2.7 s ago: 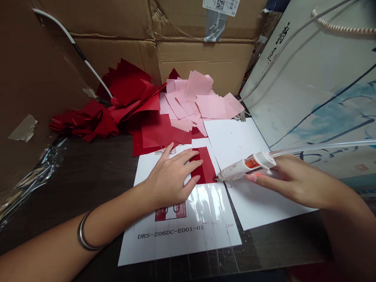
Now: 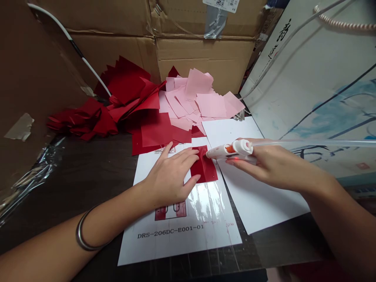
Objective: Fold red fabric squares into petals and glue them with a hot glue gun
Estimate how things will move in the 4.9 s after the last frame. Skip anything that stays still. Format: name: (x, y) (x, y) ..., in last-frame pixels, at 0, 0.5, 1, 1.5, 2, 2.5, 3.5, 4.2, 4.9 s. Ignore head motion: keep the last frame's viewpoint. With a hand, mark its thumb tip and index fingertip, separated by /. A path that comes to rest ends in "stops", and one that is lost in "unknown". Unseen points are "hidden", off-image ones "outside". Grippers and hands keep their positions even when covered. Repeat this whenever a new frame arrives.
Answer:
white hot glue gun: (234, 150) (242, 173) (242, 157) (237, 146) (239, 137) stops
red fabric piece: (204, 164) (204, 164) (204, 164) (203, 164) (203, 165) (203, 164) (199, 165) (197, 164) (196, 165)
left hand: (198, 175)/(200, 158) (198, 175)/(200, 160) (198, 176)/(200, 161) (198, 175)/(200, 161) (198, 176)/(200, 161) (201, 180)/(199, 161) (201, 180)/(200, 161) (194, 174)/(192, 161) (189, 168)/(189, 160)
right hand: (231, 161)/(235, 166) (245, 176)/(229, 173) (240, 170)/(250, 177) (233, 156)/(238, 160) (234, 141)/(235, 149) (249, 186)/(246, 164) (211, 163)/(203, 163) (206, 173)/(197, 160) (201, 178)/(194, 160)

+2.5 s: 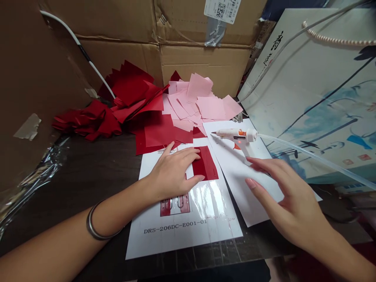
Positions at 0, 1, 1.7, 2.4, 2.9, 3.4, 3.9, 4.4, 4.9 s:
red fabric piece: (205, 163) (201, 163) (199, 162) (198, 163) (198, 163) (198, 162) (198, 163) (199, 163) (200, 147)
left hand: (203, 177)/(201, 160) (203, 178)/(201, 160) (196, 172)/(194, 160) (191, 166)/(192, 159) (194, 165)/(197, 154) (193, 165)/(199, 155) (195, 166)/(200, 156) (195, 167)/(199, 156) (204, 161)/(196, 170)
right hand: (249, 181)/(245, 162) (213, 162)/(205, 162) (208, 171)/(199, 159) (203, 176)/(196, 159) (202, 177)/(195, 162) (204, 187)/(194, 178) (207, 198)/(197, 180) (202, 169)/(207, 174) (210, 152)/(210, 158)

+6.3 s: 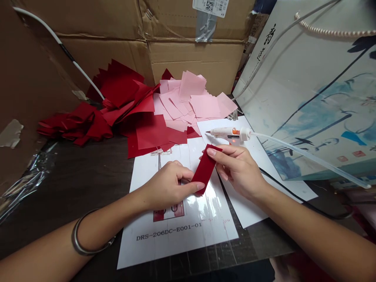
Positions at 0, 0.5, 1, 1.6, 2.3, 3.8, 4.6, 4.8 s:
white hot glue gun: (233, 136) (233, 136) (233, 136) (233, 136) (233, 136) (234, 136) (234, 156) (232, 157)
red fabric piece: (205, 169) (206, 167) (202, 172) (196, 154) (194, 153) (192, 166) stops
left hand: (205, 186)/(196, 198) (204, 179)/(187, 193) (202, 175)/(185, 188) (192, 155)/(190, 158) (185, 146)/(186, 154) (195, 173)/(199, 162) (191, 164)/(196, 157) (189, 163)/(191, 165)
right hand: (208, 150)/(207, 160) (205, 152)/(211, 165) (205, 154)/(201, 164) (210, 148)/(210, 153) (206, 153)/(209, 156) (231, 139)/(233, 149) (234, 159)/(251, 173) (231, 162)/(247, 173)

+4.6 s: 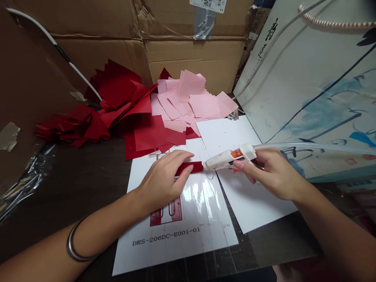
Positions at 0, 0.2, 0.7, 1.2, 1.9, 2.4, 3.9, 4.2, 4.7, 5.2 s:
white hot glue gun: (234, 158) (232, 159) (229, 159) (228, 160) (227, 157) (226, 155) (237, 138) stops
red fabric piece: (188, 167) (189, 169) (190, 171) (189, 171) (190, 170) (190, 171) (192, 168) (197, 171) (202, 181) (204, 185)
left hand: (190, 166)/(194, 159) (187, 165)/(189, 167) (190, 173)/(191, 171) (190, 173)/(190, 173) (191, 173)/(191, 172) (191, 173)/(191, 171) (196, 174)/(200, 162) (193, 178)/(201, 164) (194, 181)/(210, 182) (194, 180)/(209, 182)
right hand: (233, 162)/(252, 176) (230, 165)/(248, 177) (227, 168)/(236, 170) (226, 170)/(237, 174) (222, 168)/(232, 169) (223, 164)/(240, 171) (196, 182)/(197, 170) (208, 179)/(206, 164) (214, 185)/(212, 185) (215, 186)/(209, 184)

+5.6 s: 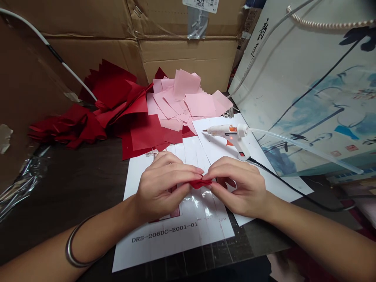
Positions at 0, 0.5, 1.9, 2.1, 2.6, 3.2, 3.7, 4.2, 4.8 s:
red fabric piece: (200, 183) (201, 180) (198, 174) (201, 194) (196, 186) (197, 193) (200, 181) (195, 184) (192, 183)
left hand: (192, 178)/(205, 180) (196, 178)/(206, 180) (190, 171)/(200, 158) (198, 177)/(200, 164) (196, 172)/(194, 171) (197, 174)/(200, 178) (191, 167)/(194, 181) (196, 171)/(205, 170) (185, 160)/(202, 164)
right hand: (210, 183)/(201, 182) (210, 181)/(204, 181) (207, 173)/(203, 169) (205, 169)/(198, 156) (198, 175)/(200, 174) (202, 174)/(205, 179) (199, 176)/(201, 180) (195, 184)/(195, 188) (193, 191)/(200, 200)

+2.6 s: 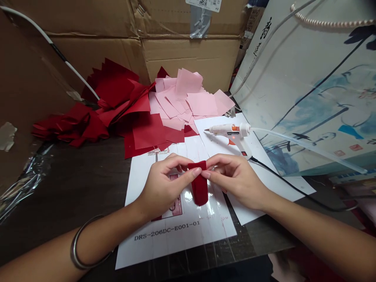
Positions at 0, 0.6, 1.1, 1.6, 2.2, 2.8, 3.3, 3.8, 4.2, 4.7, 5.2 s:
red fabric piece: (199, 184) (200, 191) (203, 179) (198, 183) (195, 182) (194, 179) (192, 185) (192, 183) (188, 172) (187, 168) (188, 166)
left hand: (199, 170)/(197, 169) (200, 172)/(203, 176) (194, 165)/(197, 180) (199, 169)/(208, 169) (188, 158)/(205, 162) (183, 153)/(205, 152) (200, 172)/(213, 160) (188, 154)/(207, 164) (174, 144)/(194, 147) (174, 143)/(192, 142) (176, 142)/(188, 139)
right hand: (201, 173)/(202, 173) (205, 172)/(208, 178) (202, 174)/(204, 179) (198, 183)/(197, 186) (196, 189)/(203, 198) (198, 183)/(201, 196) (195, 186)/(199, 198) (195, 190)/(201, 204) (200, 178)/(193, 185) (198, 180)/(194, 185) (197, 176)/(194, 182)

